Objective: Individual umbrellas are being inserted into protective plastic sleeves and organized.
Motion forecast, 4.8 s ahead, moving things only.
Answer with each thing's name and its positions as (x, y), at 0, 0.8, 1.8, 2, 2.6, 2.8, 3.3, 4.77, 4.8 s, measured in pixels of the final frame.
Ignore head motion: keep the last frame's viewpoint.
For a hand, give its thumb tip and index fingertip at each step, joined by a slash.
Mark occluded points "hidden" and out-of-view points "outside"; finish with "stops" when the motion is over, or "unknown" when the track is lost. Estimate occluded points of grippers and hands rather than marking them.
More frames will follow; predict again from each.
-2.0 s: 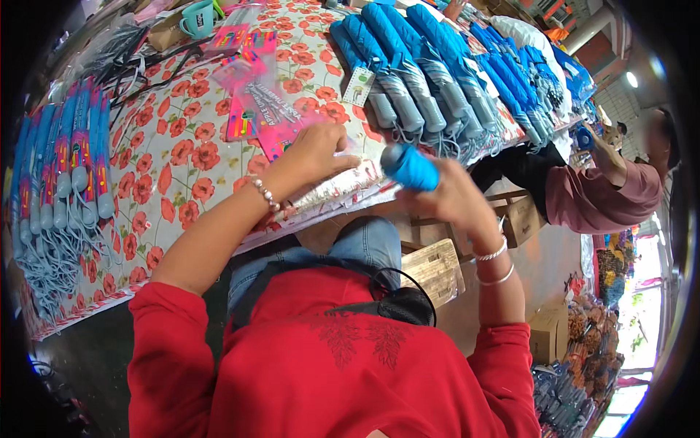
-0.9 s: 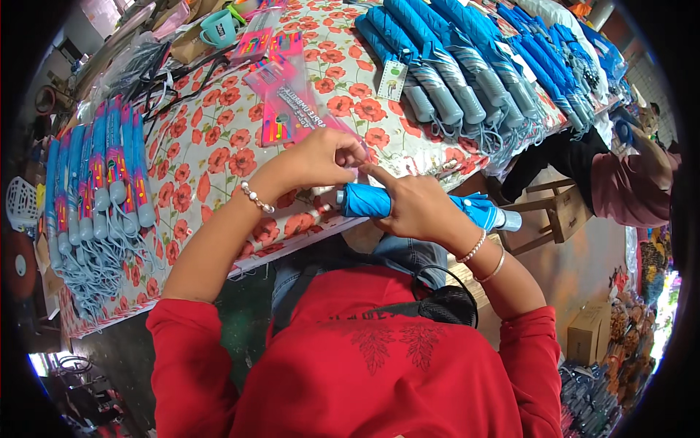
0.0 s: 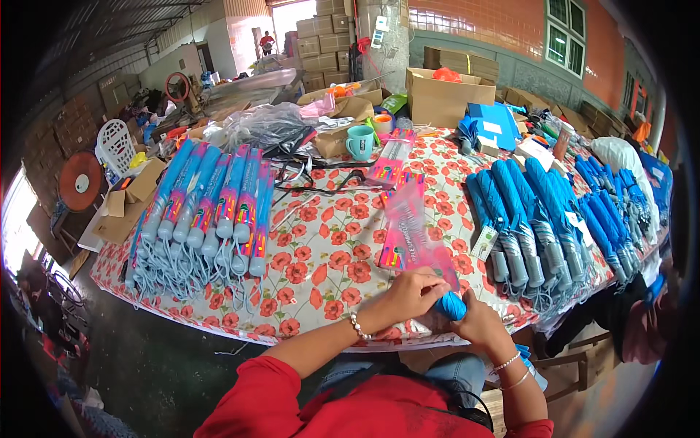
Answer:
blue folded umbrella: (487, 334) (476, 314) (413, 251) (397, 251) (402, 276) (406, 275) (401, 271) (418, 208) (421, 206)
pink printed plastic sleeve: (419, 235) (442, 241) (340, 204) (354, 194) (359, 216) (362, 215) (364, 224) (416, 198) (420, 198)
left hand: (446, 286)/(445, 283) (446, 276)/(452, 270) (341, 188)/(366, 185) (356, 205)/(380, 199) (356, 230)/(384, 217) (366, 232)/(392, 223) (368, 227)/(384, 222) (448, 290)/(460, 265) (444, 295)/(458, 263)
right hand: (450, 326)/(469, 292) (445, 308)/(453, 299) (468, 321)/(480, 274) (460, 333)/(462, 291) (449, 278)/(456, 242) (440, 281)/(439, 248) (419, 289)/(426, 249) (461, 309)/(435, 310) (461, 310)/(436, 310)

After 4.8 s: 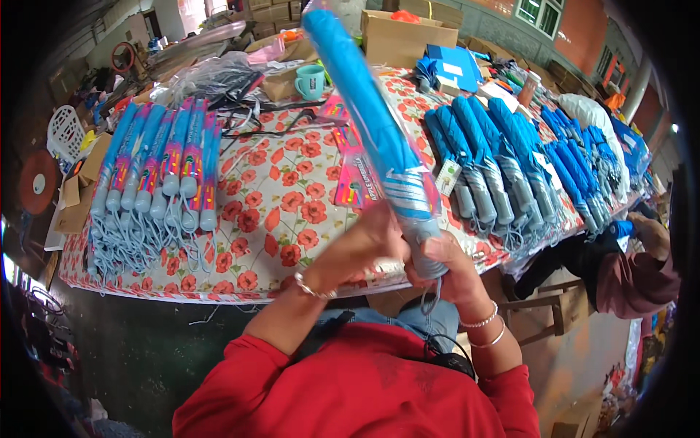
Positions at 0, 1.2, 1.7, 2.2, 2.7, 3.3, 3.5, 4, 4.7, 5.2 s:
blue folded umbrella: (374, 131) (238, 166) (242, 155) (220, 185) (223, 132) (264, 142) (281, 106) (408, 87) (405, 81) (402, 83)
pink printed plastic sleeve: (372, 123) (227, 157) (231, 150) (210, 180) (218, 128) (258, 134) (275, 97) (406, 76) (402, 67) (400, 69)
left hand: (408, 227)/(420, 194) (205, 161)/(258, 110) (262, 151)/(270, 132) (238, 226)/(251, 155) (272, 122)/(256, 107) (325, 158)/(307, 140) (343, 110)/(330, 98) (395, 149)/(367, 88) (431, 213)/(424, 182) (433, 206)/(424, 187)
right hand: (428, 245)/(400, 246) (345, 275)/(339, 195) (353, 249)/(371, 184) (337, 284)/(332, 248) (327, 255)/(332, 205) (321, 251)/(323, 190) (336, 248)/(338, 216) (396, 234)/(401, 215) (401, 225)/(395, 211) (398, 225)/(392, 222)

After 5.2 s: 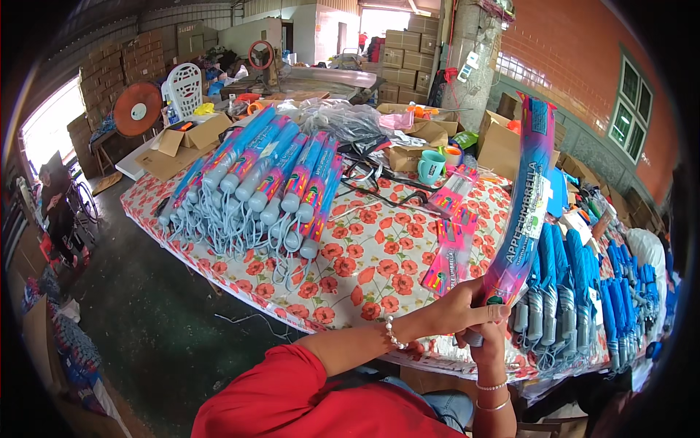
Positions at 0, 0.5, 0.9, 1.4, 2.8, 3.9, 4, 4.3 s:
blue folded umbrella: (525, 219) (513, 218) (452, 235) (440, 244) (286, 150) stops
pink printed plastic sleeve: (527, 208) (515, 207) (452, 223) (440, 233) (288, 147) stops
left hand: (507, 312)/(502, 295) (502, 297)/(500, 288) (467, 259)/(472, 266) (453, 263)/(459, 270) (296, 167)/(277, 167) (469, 274)/(472, 266) (478, 274)/(479, 269) (498, 255)/(494, 259)
right hand: (473, 318)/(468, 315) (466, 320)/(465, 306) (524, 361)/(563, 317) unknown

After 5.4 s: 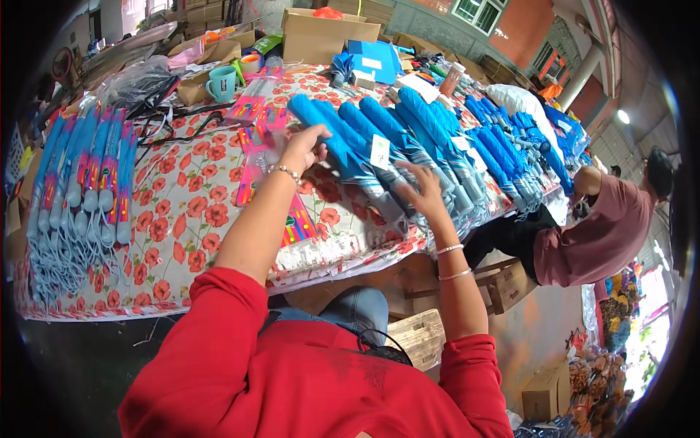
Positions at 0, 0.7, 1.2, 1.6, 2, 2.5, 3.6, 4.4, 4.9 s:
blue folded umbrella: (348, 157) (354, 91) (284, 210) (310, 202) (365, 185) (373, 236) (333, 270) (343, 257) (350, 260)
pink printed plastic sleeve: (290, 203) (290, 203) (290, 203) (290, 203) (290, 203) (290, 203) (270, 193) (275, 182) (270, 181)
left hand: (330, 131)/(324, 132) (349, 48)/(350, 50) (170, 43)/(208, 14) (261, 53)/(281, 39) (354, 67)/(371, 42) (433, 207)/(461, 185) (286, 228)/(287, 218) (286, 232)/(284, 227) (284, 208)/(284, 210)
right hand: (398, 187)/(399, 163) (384, 173)/(392, 164) (398, 291)/(387, 257) (430, 221)/(377, 234) (440, 225)/(422, 185) (378, 258)/(390, 162) (310, 282)/(301, 235) (311, 254)/(318, 222) (316, 250)/(323, 231)

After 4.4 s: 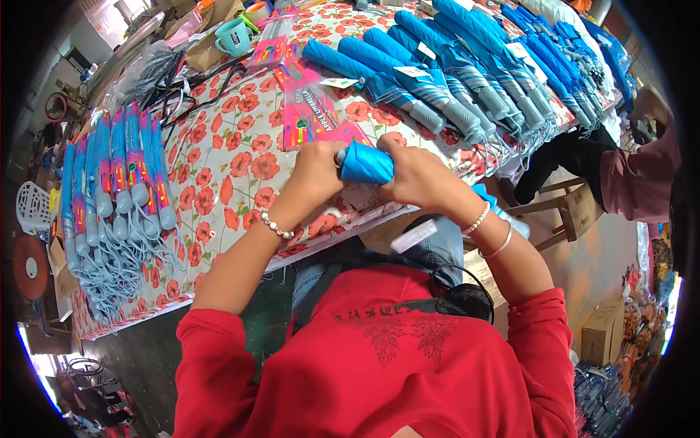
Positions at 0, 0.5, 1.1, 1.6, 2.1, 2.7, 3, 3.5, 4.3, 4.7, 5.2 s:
blue folded umbrella: (427, 188) (433, 192) (419, 176) (400, 175) (390, 167) (360, 167) (258, 120) (233, 121) (276, 138) (249, 146) (248, 139)
pink printed plastic sleeve: (326, 115) (321, 114) (309, 104) (303, 97) (298, 85) (266, 84) (148, 109) (129, 91) (158, 94) (155, 101) (154, 105)
left hand: (349, 167)/(346, 162) (343, 141)/(343, 144) (321, 124)/(321, 118) (315, 134)/(330, 124) (303, 122)/(351, 96) (307, 104)/(312, 93) (163, 96)/(175, 83) (181, 87)/(190, 81) (201, 91)/(219, 87) (170, 122)/(193, 96) (194, 120)/(206, 99)
right hand: (383, 188)/(384, 150) (387, 183)/(392, 160) (371, 167)/(377, 135) (351, 172)/(348, 163) (350, 158)/(340, 149) (346, 157)/(334, 124) (382, 167)/(380, 131) (356, 178)/(313, 119) (326, 112)/(304, 82) (307, 177)/(286, 144) (306, 157)/(292, 113)

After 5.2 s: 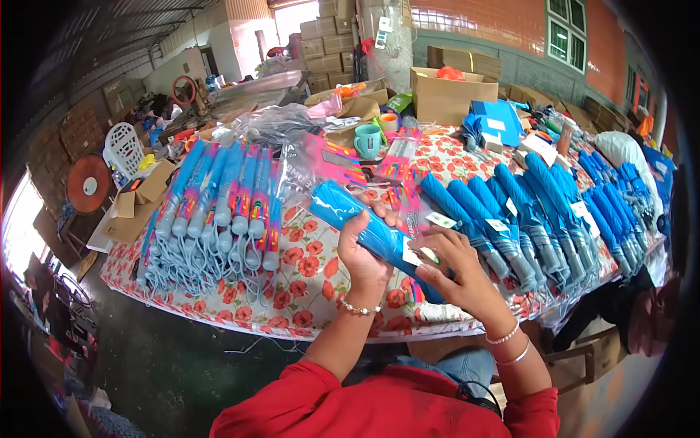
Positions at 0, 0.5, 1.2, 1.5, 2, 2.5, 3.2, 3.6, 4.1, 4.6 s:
blue folded umbrella: (388, 243) (398, 230) (376, 206) (381, 210) (374, 233) (361, 219) (363, 221) (365, 221) (387, 235) (374, 231)
pink printed plastic sleeve: (328, 181) (335, 175) (330, 169) (366, 198) (354, 223) (347, 208) (349, 205) (353, 208) (363, 201) (362, 216)
left hand: (359, 212)/(367, 200) (423, 228)/(423, 219) (422, 236)/(414, 198) (377, 240)/(412, 199) (295, 189)/(330, 187) (339, 205)/(336, 171) (386, 231)/(374, 182) (385, 224)/(374, 184) (400, 230)/(392, 195) (353, 201)/(353, 175)
right hand: (420, 270)/(422, 238) (422, 254)/(436, 221) (447, 295)/(473, 267) (461, 294)/(480, 262) (463, 310)/(453, 299) (479, 283)/(461, 267) (423, 311)/(421, 272) (425, 305)/(430, 263) (424, 298)/(431, 252) (442, 335)/(434, 312)

